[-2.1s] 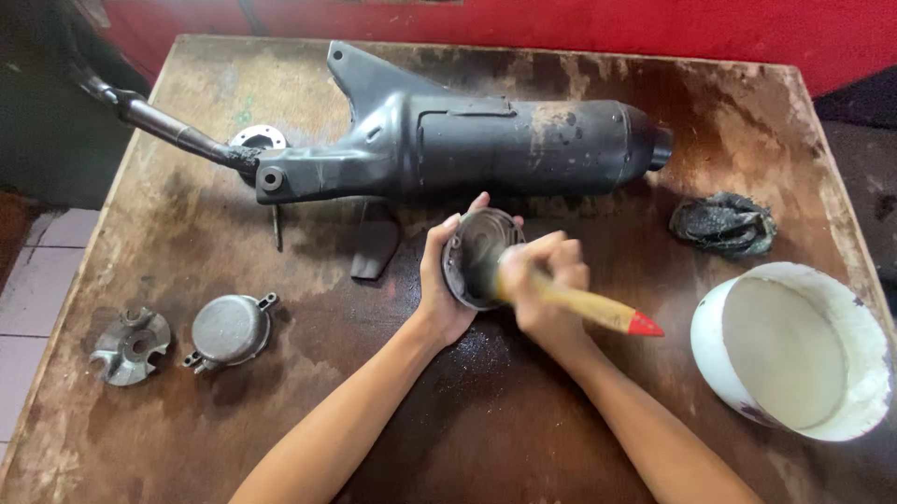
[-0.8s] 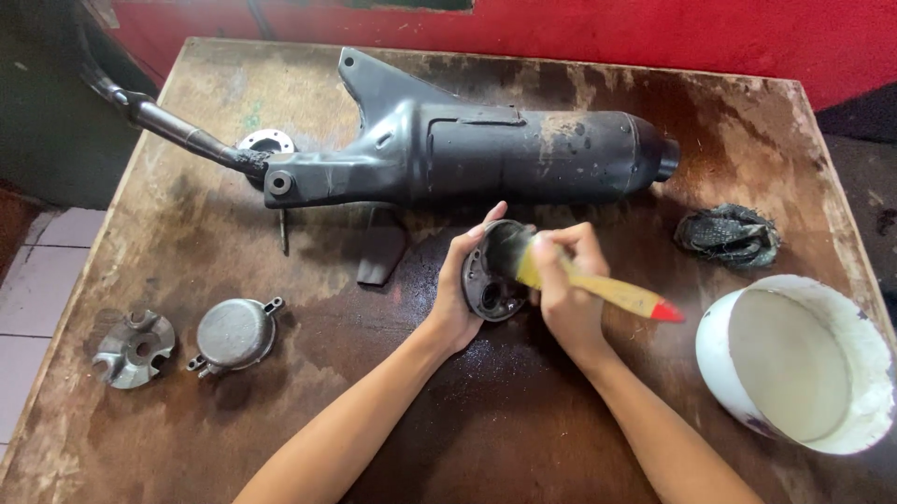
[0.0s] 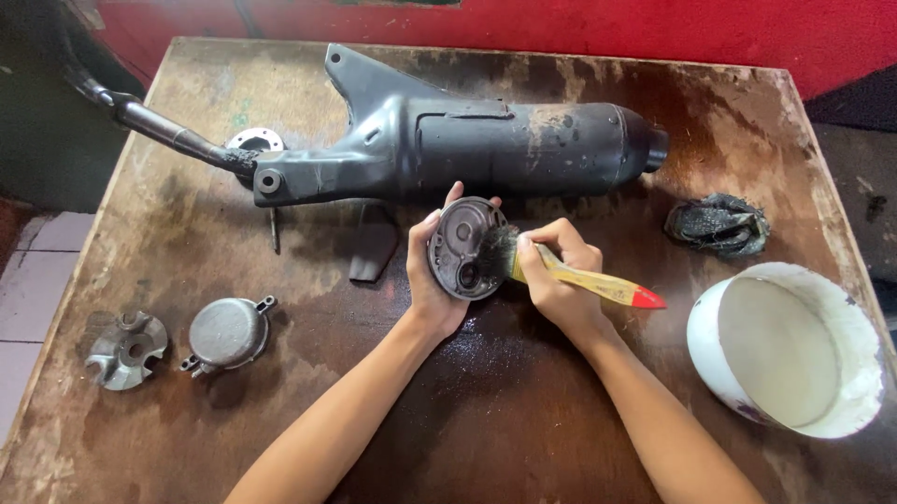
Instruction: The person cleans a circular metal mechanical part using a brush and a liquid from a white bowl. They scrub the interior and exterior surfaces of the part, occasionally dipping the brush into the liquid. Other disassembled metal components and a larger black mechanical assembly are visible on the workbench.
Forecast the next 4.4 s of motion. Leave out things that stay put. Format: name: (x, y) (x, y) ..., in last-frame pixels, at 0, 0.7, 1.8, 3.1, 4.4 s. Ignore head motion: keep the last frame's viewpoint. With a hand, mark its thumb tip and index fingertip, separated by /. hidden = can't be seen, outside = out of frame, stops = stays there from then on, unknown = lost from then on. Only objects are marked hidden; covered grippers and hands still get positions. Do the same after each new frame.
yellow paintbrush with red tip: (572, 276) (567, 308) (569, 284) (558, 255) (546, 287)
left hand: (430, 214)/(463, 180) (425, 220)/(465, 184) (445, 222)/(483, 192) stops
right hand: (525, 238)/(529, 242) (508, 281)/(512, 283) (524, 243)/(533, 240) (530, 234)/(538, 205) (505, 272)/(499, 255)

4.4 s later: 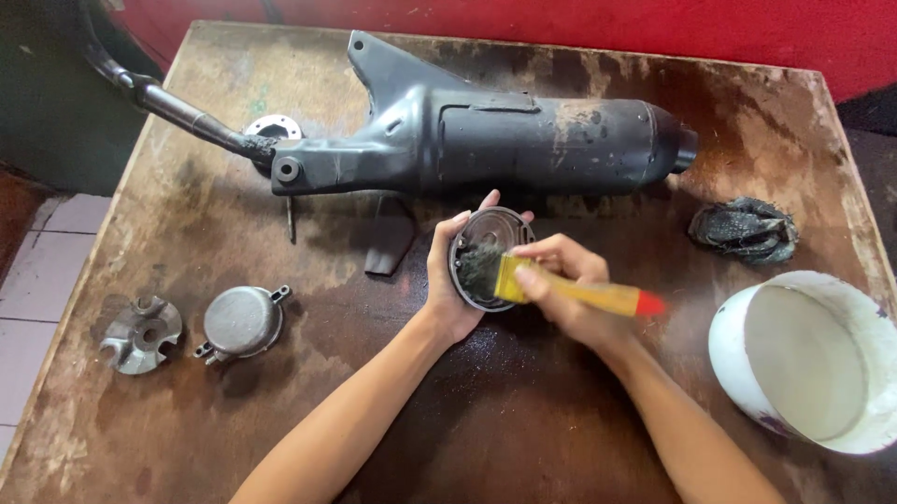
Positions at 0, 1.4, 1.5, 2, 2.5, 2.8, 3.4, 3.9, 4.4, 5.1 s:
round metal cover with a hole: (492, 258) (483, 248) (483, 248) (479, 245) (478, 245) (480, 246) (486, 251) (482, 249) (488, 254) (496, 263)
yellow paintbrush with red tip: (563, 288) (594, 266) (589, 284) (596, 275) (599, 271) (599, 266) (606, 269) (588, 280) (564, 299) (568, 287)
left hand: (460, 214)/(502, 192) (442, 209)/(477, 179) (443, 211)/(479, 179) (437, 211)/(472, 180) (437, 209)/(476, 176) (435, 211)/(475, 178) (443, 214)/(481, 183) (441, 212)/(480, 182) (454, 213)/(494, 182) (470, 217)/(510, 193)
right hand: (522, 272)/(517, 255) (546, 235)/(552, 233) (536, 254)/(540, 255) (551, 238)/(555, 240) (554, 238)/(554, 240) (556, 236)/(557, 240) (568, 234)/(570, 237) (545, 249)/(545, 248) (515, 266)/(525, 256) (526, 251)/(538, 238)

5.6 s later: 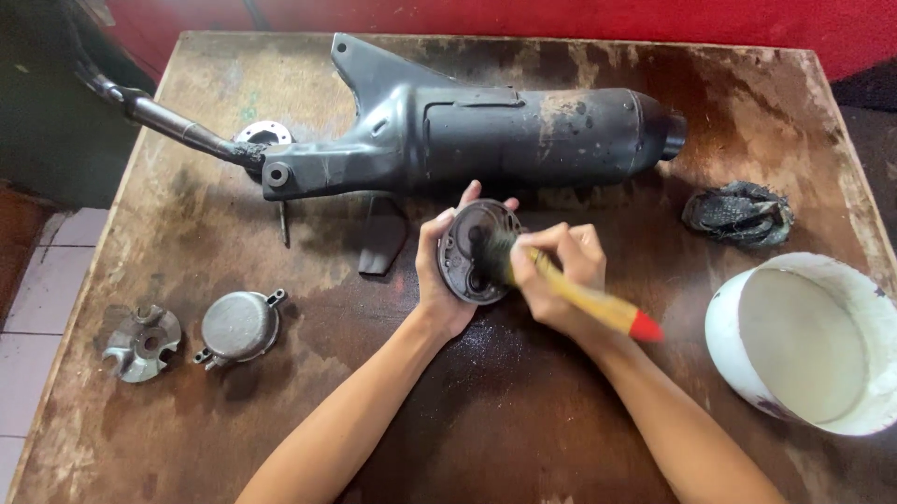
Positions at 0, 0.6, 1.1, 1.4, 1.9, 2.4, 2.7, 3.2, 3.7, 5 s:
round metal cover with a hole: (479, 252) (464, 238) (469, 244) (470, 246) (473, 246) (466, 242) (470, 244) (471, 249) (472, 247) (486, 257)
yellow paintbrush with red tip: (566, 288) (576, 278) (563, 301) (570, 300) (581, 263) (560, 278) (568, 278) (584, 284) (576, 300) (555, 275)
left hand: (442, 213)/(483, 181) (421, 208)/(457, 169) (426, 213)/(463, 175) (427, 214)/(464, 176) (428, 211)/(466, 174) (423, 208)/(462, 172) (427, 211)/(467, 174) (431, 218)/(471, 180) (432, 215)/(472, 178) (456, 212)/(496, 185)
right hand: (519, 255)/(524, 246) (527, 246)/(531, 244) (509, 273)/(513, 267) (514, 271)/(517, 270) (539, 228)/(537, 226) (516, 245)/(516, 243) (520, 250)/(519, 249) (531, 260)/(533, 260) (521, 276)/(520, 273) (510, 245)/(517, 226)

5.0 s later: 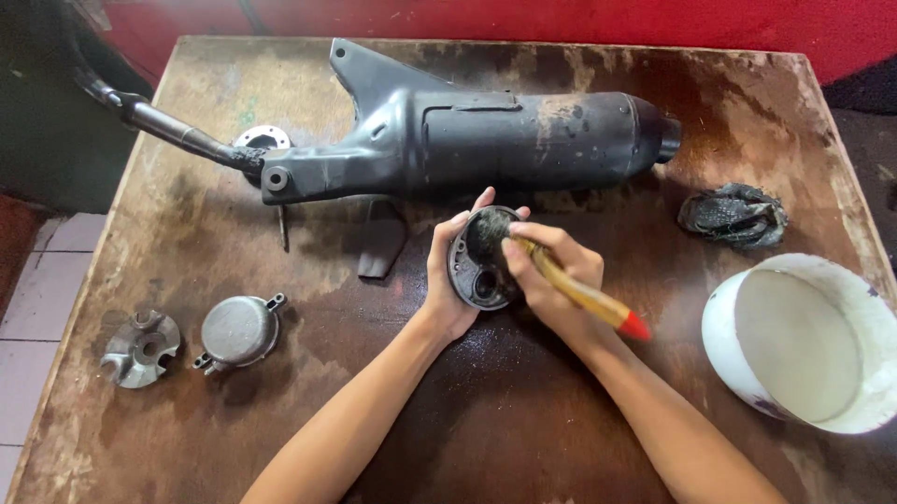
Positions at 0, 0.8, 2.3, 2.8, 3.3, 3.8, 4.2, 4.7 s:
round metal cover with a hole: (486, 258) (483, 260) (473, 246) (491, 263) (499, 260) stops
yellow paintbrush with red tip: (555, 276) (555, 275) (566, 281) (552, 296) (545, 317) (538, 315) (550, 296) (545, 329)
left hand: (457, 214)/(497, 186) (456, 214)/(496, 189) (431, 208)/(468, 175) (466, 206)/(509, 192) (461, 202)/(510, 184) (451, 200)/(506, 188) (469, 210)/(506, 187) (476, 214)/(516, 196)
right hand: (511, 246)/(517, 227) (512, 238)/(525, 220) (525, 241)/(532, 229) (508, 259)/(504, 255) (498, 272)/(506, 270) (492, 280)/(503, 264) (503, 261)/(499, 256) (492, 293)/(502, 282)

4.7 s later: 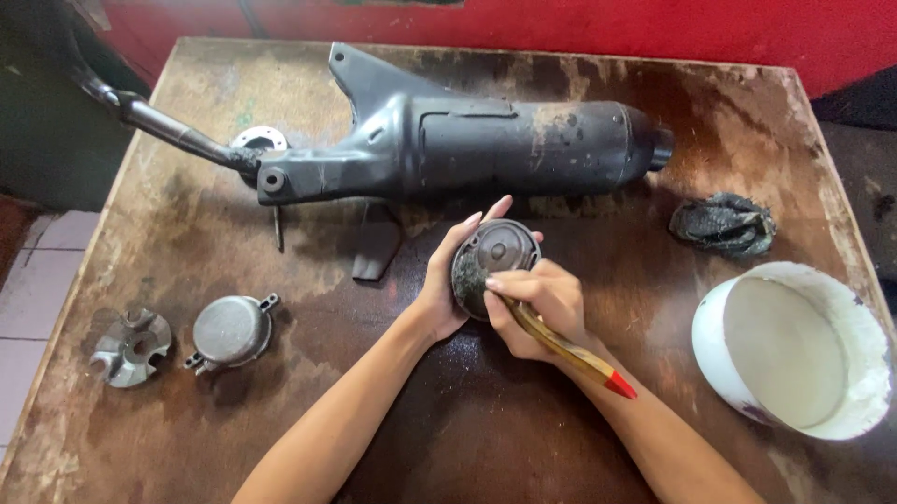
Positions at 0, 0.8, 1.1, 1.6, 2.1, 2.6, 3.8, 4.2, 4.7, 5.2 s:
round metal cover with a hole: (495, 266) (487, 267) (487, 264) (486, 267) (478, 256) (466, 245) (492, 261) (486, 255) (477, 250) (469, 246)
yellow paintbrush with red tip: (540, 330) (551, 294) (561, 282) (564, 279) (545, 326) (564, 290) (828, 312) (729, 262) (576, 269) (582, 286)
left hand: (472, 215)/(512, 197) (467, 218)/(503, 194) (466, 216)/(500, 190) (462, 220)/(495, 192) (441, 218)/(478, 181) (425, 214)/(460, 175) (465, 219)/(504, 198) (454, 210)/(492, 189) (437, 205)/(479, 181) (430, 211)/(470, 180)
right hand: (487, 294)/(498, 284) (514, 252)/(521, 245) (526, 244)/(523, 232) (521, 239)/(521, 234) (487, 293)/(487, 285) (522, 246)/(527, 246) (771, 294)/(781, 300) (654, 226)/(659, 225) (522, 240)/(528, 241) (531, 250)/(539, 248)

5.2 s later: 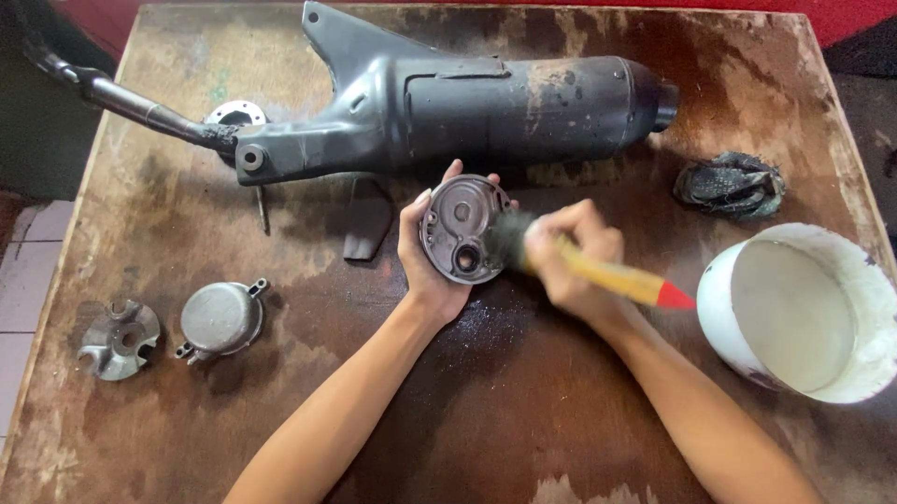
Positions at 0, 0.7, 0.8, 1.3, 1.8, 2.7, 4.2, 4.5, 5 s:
round metal cover with a hole: (467, 230) (464, 226) (471, 229) (471, 225) (469, 226) (469, 227) (489, 242) (491, 249) (487, 252)
yellow paintbrush with red tip: (586, 267) (572, 291) (577, 279) (583, 297) (581, 277) (558, 303) (556, 274) (561, 268) (557, 262)
left hand: (424, 194)/(466, 160) (419, 190)/(463, 152) (425, 196)/(472, 159) (425, 194)/(468, 155) (424, 193)/(469, 154) (423, 196)/(469, 157) (458, 198)/(501, 169) (466, 202)/(509, 176) (461, 198)/(502, 174)
right hand: (531, 232)/(541, 230) (525, 243)/(534, 238) (521, 247)/(529, 241) (530, 251)/(541, 244) (528, 243)/(536, 239) (513, 255)/(519, 248) (503, 248)/(516, 233) (507, 240)/(523, 229) (503, 242)/(521, 224)

